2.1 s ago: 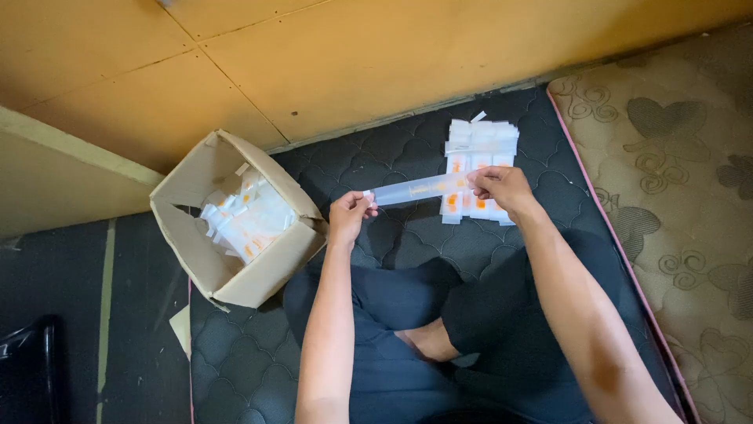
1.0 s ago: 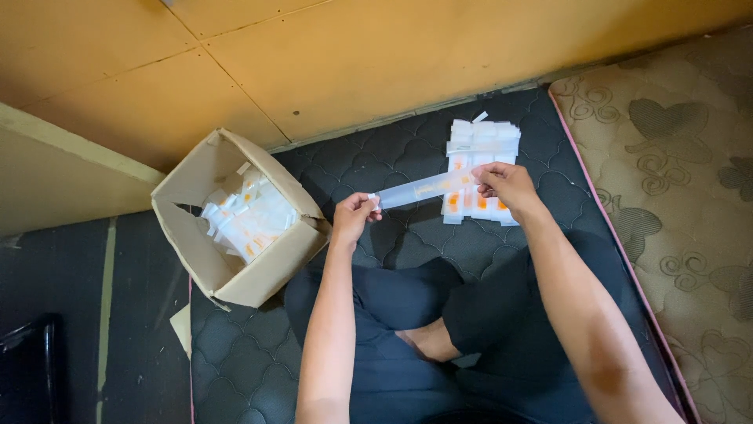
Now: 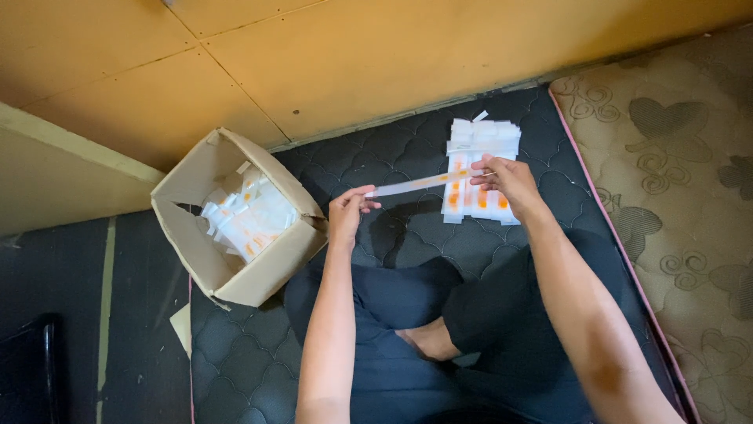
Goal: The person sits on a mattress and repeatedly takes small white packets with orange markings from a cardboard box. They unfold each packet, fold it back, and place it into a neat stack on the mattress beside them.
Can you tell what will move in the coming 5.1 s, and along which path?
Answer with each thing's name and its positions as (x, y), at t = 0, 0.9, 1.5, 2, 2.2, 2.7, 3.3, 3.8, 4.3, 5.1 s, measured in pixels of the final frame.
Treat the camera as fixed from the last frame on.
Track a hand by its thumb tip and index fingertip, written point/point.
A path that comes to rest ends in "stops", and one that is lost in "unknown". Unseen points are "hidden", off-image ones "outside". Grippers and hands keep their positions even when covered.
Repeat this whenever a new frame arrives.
translucent white packet with orange markings: (425, 183) (422, 184) (439, 178) (433, 186) (427, 181) (426, 184) (427, 182) (427, 184) (426, 189) (440, 203)
left hand: (362, 197)/(372, 187) (373, 197)/(362, 182) (405, 204)/(408, 205) (436, 183)/(442, 180) (428, 169)/(437, 167) (425, 148)/(434, 144) (428, 143)/(435, 141) (426, 146)/(434, 142) (424, 160)/(427, 159) (419, 197)/(430, 201)
right hand: (484, 159)/(473, 165) (478, 184)/(476, 163) (474, 185)/(468, 177) (445, 215)/(448, 209) (440, 221)/(443, 217) (434, 236)/(435, 231) (434, 236)/(433, 228) (434, 236)/(433, 229) (436, 231)/(434, 229) (437, 188)/(434, 173)

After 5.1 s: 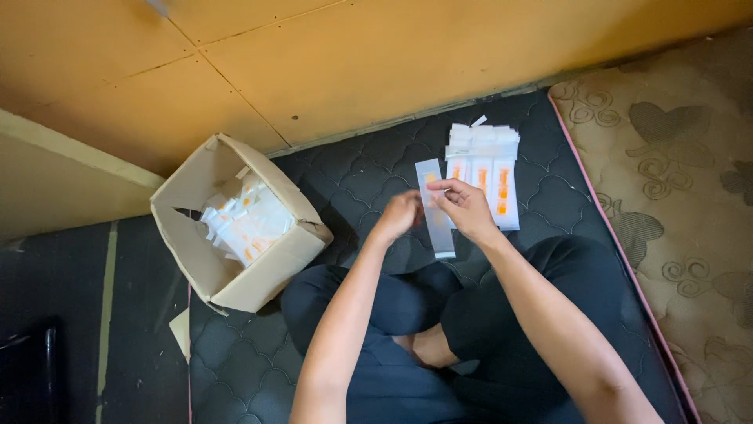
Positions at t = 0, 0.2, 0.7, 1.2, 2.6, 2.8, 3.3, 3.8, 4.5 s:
translucent white packet with orange markings: (435, 210) (434, 212) (430, 196) (425, 194) (423, 190) (418, 191) (422, 183) (423, 191) (423, 194)
left hand: (416, 203)/(428, 207) (424, 180)/(429, 178) (418, 152)/(421, 153) (412, 151)/(417, 151) (395, 162)/(395, 159) (379, 178)/(377, 174) (375, 197)/(375, 197) (376, 204)/(378, 204) (376, 204)/(377, 204)
right hand: (432, 195)/(429, 180) (431, 198)/(428, 182) (434, 223)/(438, 211) (432, 236)/(437, 225) (448, 226)/(454, 213) (457, 214)/(469, 195) (477, 171)/(479, 166) (476, 180)/(476, 181) (479, 183)/(480, 183)

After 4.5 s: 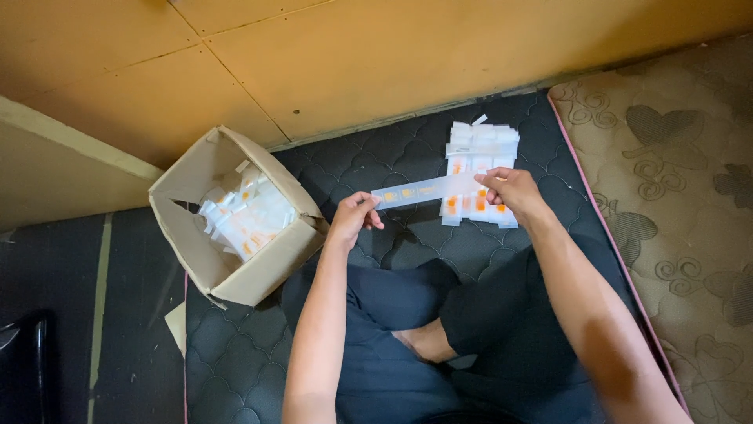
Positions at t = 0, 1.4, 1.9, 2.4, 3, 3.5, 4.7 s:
translucent white packet with orange markings: (425, 191) (423, 186) (425, 187) (426, 188) (437, 202) (417, 197) (417, 198)
left hand: (378, 200)/(379, 200) (372, 194)/(371, 190) (375, 196)/(375, 192) (375, 200)/(375, 194) (427, 258)/(434, 252) (432, 252)/(435, 244) (433, 253)/(435, 246)
right hand: (481, 180)/(481, 180) (480, 184)/(480, 175) (481, 184)/(481, 176) (482, 184)/(481, 175) (446, 148)/(448, 139) (407, 145)/(405, 136) (409, 146)/(410, 139)

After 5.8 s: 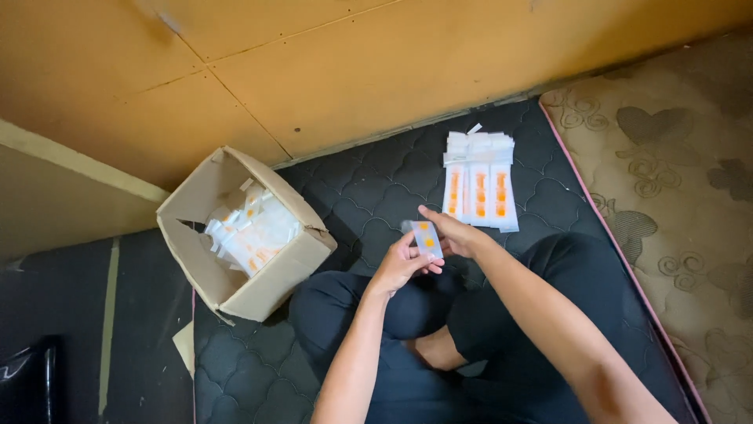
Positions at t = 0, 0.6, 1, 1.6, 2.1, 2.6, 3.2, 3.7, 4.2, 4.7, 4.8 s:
translucent white packet with orange markings: (424, 233) (472, 186) (464, 200) (466, 207) (473, 196) (467, 194) (474, 190) (472, 188) hidden hidden hidden
left hand: (434, 258)/(429, 230) (458, 212)/(458, 209) (448, 177)/(448, 167) (455, 161)/(458, 156) (458, 166)/(459, 155) (461, 165)/(461, 154) (459, 168)/(460, 155) (461, 169)/(460, 153) (416, 182)/(418, 174) (224, 214)/(223, 212) (220, 219)/(217, 216)
right hand: (418, 204)/(431, 218) (469, 166)/(469, 149) (472, 195)/(472, 185) (465, 199)/(470, 193) (477, 192)/(474, 186) (473, 190)/(471, 179) (472, 178)/(470, 183) (474, 173)/(476, 180) (463, 180)/(463, 178) (266, 216)/(263, 207) (238, 229)/(235, 219)

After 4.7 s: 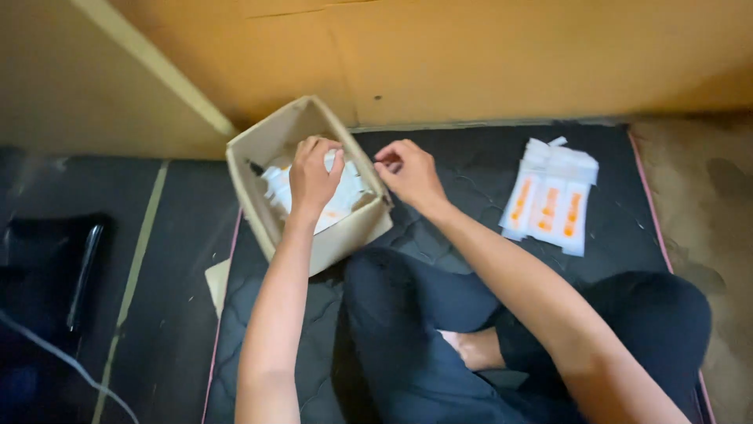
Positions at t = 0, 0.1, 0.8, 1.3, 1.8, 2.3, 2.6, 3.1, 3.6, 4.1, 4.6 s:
translucent white packet with orange markings: hidden hidden hidden hidden (334, 181) (328, 177) (323, 168) (360, 151) (460, 150) (529, 162) (531, 174)
left hand: (339, 153)/(338, 150) (325, 156)/(323, 152) (349, 202)/(351, 195) (349, 215)/(351, 195) (336, 183)/(336, 185) (310, 177)/(308, 176) (303, 184)/(302, 182) (311, 167)/(316, 161) (401, 148)/(408, 144) (468, 156)/(475, 153) (476, 174)/(479, 168)
right hand: (379, 167)/(380, 157) (345, 172)/(346, 161) (355, 209)/(358, 204) (361, 211)/(362, 202) (343, 178)/(344, 183) (351, 181)/(355, 181) (348, 156)/(351, 154) (414, 138)/(412, 129) (523, 150)/(522, 140) (597, 168)/(596, 157) (593, 176)/(592, 169)

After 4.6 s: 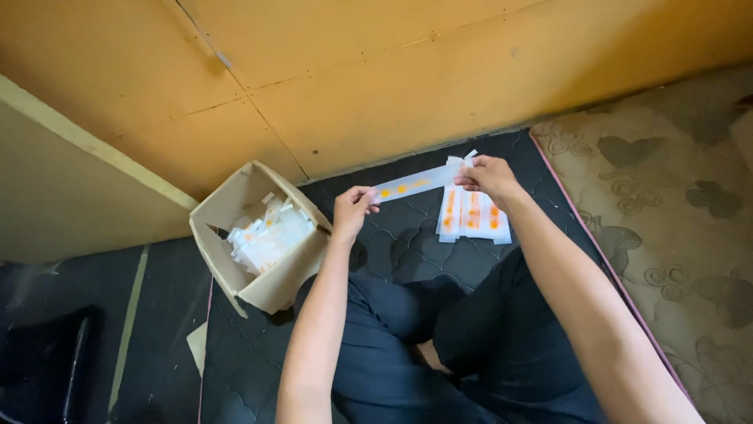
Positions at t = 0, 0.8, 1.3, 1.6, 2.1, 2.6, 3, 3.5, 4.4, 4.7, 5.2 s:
translucent white packet with orange markings: (418, 183) (426, 198) (429, 196) (430, 196) (432, 203) (431, 203) (431, 205) (432, 196) stops
left hand: (373, 194)/(375, 189) (384, 203)/(387, 201) (387, 207)/(390, 204) (387, 204)/(390, 201) (390, 207)/(391, 204) (390, 210)/(391, 209) (390, 211)/(393, 210) (386, 205)/(390, 205) stops
right hand: (465, 170)/(465, 166) (470, 190)/(469, 187) (472, 187)/(475, 184) (473, 187)/(475, 187) (479, 199)/(481, 192) (478, 197)/(480, 189) (478, 197)/(480, 190) (477, 186)/(474, 187) (475, 186)/(475, 182) (475, 187)/(475, 183) (472, 193)/(470, 190)

